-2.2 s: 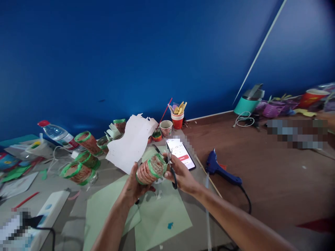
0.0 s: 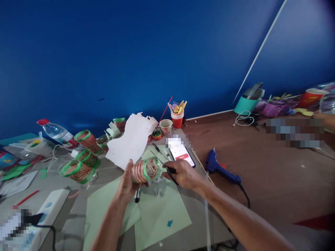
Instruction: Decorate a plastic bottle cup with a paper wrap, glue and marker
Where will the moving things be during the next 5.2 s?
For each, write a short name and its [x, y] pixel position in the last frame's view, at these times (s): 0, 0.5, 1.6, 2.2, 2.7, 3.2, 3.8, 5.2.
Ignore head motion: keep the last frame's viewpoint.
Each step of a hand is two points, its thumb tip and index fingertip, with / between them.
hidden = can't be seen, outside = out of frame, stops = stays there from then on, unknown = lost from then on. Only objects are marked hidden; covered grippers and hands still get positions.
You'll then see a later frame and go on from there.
decorated plastic cup with green rims: [146, 171] [145, 169] [148, 172] [148, 174] [146, 171] [152, 177] [144, 159] [144, 159]
black-handled scissors: [167, 170] [166, 171] [168, 168] [168, 168] [173, 163] [169, 166] [171, 163] [167, 166]
left hand: [135, 159]/[147, 165] [133, 159]/[144, 168] [138, 160]/[148, 174] [139, 161]/[149, 181] [136, 160]/[147, 179] [136, 162]/[153, 166] [135, 165]/[141, 162] [135, 167]/[141, 162]
right hand: [164, 174]/[169, 177] [162, 177]/[163, 174] [163, 175]/[164, 165] [165, 173]/[167, 168] [165, 169]/[165, 160] [160, 171]/[164, 173] [165, 162]/[165, 166] [163, 172]/[165, 174]

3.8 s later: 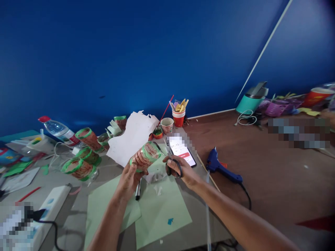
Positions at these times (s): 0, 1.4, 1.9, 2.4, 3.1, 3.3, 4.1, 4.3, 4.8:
decorated plastic cup with green rims: [145, 157] [145, 157] [149, 160] [152, 162] [153, 164] [153, 166] [156, 169] [157, 167] [146, 157]
left hand: [136, 164]/[142, 161] [136, 165]/[141, 160] [140, 165]/[147, 161] [143, 166]/[149, 166] [141, 162]/[150, 164] [142, 163]/[151, 164] [141, 169]/[151, 158] [151, 177]/[149, 154] [139, 164]/[144, 160]
right hand: [166, 161]/[166, 165] [164, 170]/[166, 172] [163, 168]/[167, 171] [166, 169]/[173, 173] [168, 170]/[170, 173] [171, 171]/[169, 170] [164, 165]/[169, 168] [166, 163]/[171, 166] [162, 172]/[163, 168]

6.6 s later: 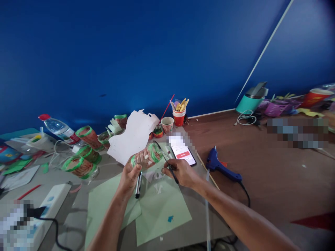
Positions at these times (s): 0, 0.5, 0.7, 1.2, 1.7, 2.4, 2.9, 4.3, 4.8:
black-handled scissors: [168, 164] [168, 165] [169, 165] [174, 159] [169, 165] stops
left hand: [140, 163]/[143, 150] [141, 164]/[146, 154] [141, 164]/[147, 157] [136, 162]/[147, 157] [137, 161]/[146, 162] [137, 162]/[146, 160] [137, 162]/[145, 158] [136, 158]/[147, 155] [138, 159]/[148, 154]
right hand: [163, 171]/[166, 173] [163, 169]/[166, 171] [164, 169]/[167, 170] [166, 163]/[166, 162] [163, 171]/[163, 167] [162, 170]/[165, 170] [163, 171]/[165, 171] [162, 169]/[164, 166] [162, 169]/[169, 172]

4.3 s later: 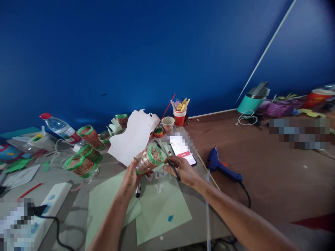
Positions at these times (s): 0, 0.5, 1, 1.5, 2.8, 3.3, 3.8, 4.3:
decorated plastic cup with green rims: [151, 158] [151, 159] [150, 159] [136, 150] [137, 149] [137, 149] [144, 153] [142, 152]
black-handled scissors: [170, 162] [170, 164] [168, 163] [168, 163] [164, 178] [165, 173] [162, 175] [158, 177]
left hand: [136, 158]/[147, 154] [139, 158]/[149, 153] [136, 157]/[148, 155] [131, 159]/[136, 151] [138, 160]/[133, 152] [135, 159]/[135, 151] [137, 162]/[144, 152] [138, 159]/[142, 151]
right hand: [163, 168]/[165, 166] [163, 169]/[169, 172] [164, 169]/[168, 170] [163, 171]/[166, 158] [166, 184]/[163, 167] [164, 182]/[168, 174] [159, 185]/[161, 168] [160, 183]/[158, 170]

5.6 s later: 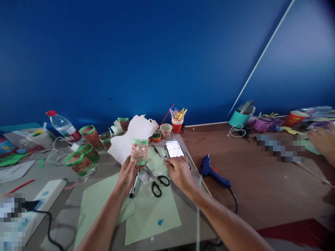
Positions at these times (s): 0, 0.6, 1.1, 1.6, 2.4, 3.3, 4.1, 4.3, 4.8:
decorated plastic cup with green rims: [139, 152] [139, 152] [140, 153] [136, 151] [132, 150] [133, 150] [133, 152] [131, 151] [136, 153]
white marker: [165, 155] [165, 155] [165, 155] [165, 155] [161, 167] [143, 187] [153, 188] [148, 187] [148, 189]
left hand: [135, 158]/[139, 152] [134, 158]/[139, 152] [135, 158]/[140, 153] [131, 157]/[136, 153] [127, 156]/[134, 152] [126, 155]/[137, 152] [124, 155]/[138, 156] [121, 155]/[136, 157] [126, 154]/[142, 161]
right hand: [167, 164]/[164, 164] [166, 171]/[169, 170] [167, 175]/[165, 173] [160, 177]/[160, 173] [165, 171]/[166, 172] [154, 175]/[148, 176] [154, 191]/[143, 194] [151, 199]/[142, 202] [147, 204]/[142, 200]

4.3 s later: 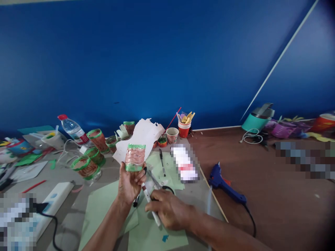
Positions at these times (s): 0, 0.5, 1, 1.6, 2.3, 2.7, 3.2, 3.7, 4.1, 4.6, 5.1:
decorated plastic cup with green rims: [135, 158] [140, 159] [142, 159] [148, 163] [141, 160] [139, 158] [144, 160] [144, 160] [144, 160] [149, 161] [153, 162]
white marker: [152, 205] [151, 208] [156, 208] [159, 214] [161, 195] [164, 181] [168, 179] [170, 192] [175, 190] [180, 173] [183, 181]
left hand: [126, 161]/[141, 164] [130, 160]/[146, 168] [132, 161]/[146, 167] [137, 163]/[150, 169] [129, 162]/[145, 164] [129, 162]/[140, 159] [133, 164]/[144, 161] [134, 164]/[144, 160] [134, 164]/[142, 159] [144, 167]/[146, 161] [148, 170]/[151, 162]
right hand: [155, 210]/[146, 213] [151, 216]/[146, 211] [152, 218]/[151, 212] [151, 226]/[155, 221] [154, 191]/[152, 190] [159, 180]/[162, 188] [162, 174]/[162, 181] [160, 185]/[161, 181] [163, 177]/[161, 172] [171, 172]/[169, 167] [172, 179]/[166, 170]

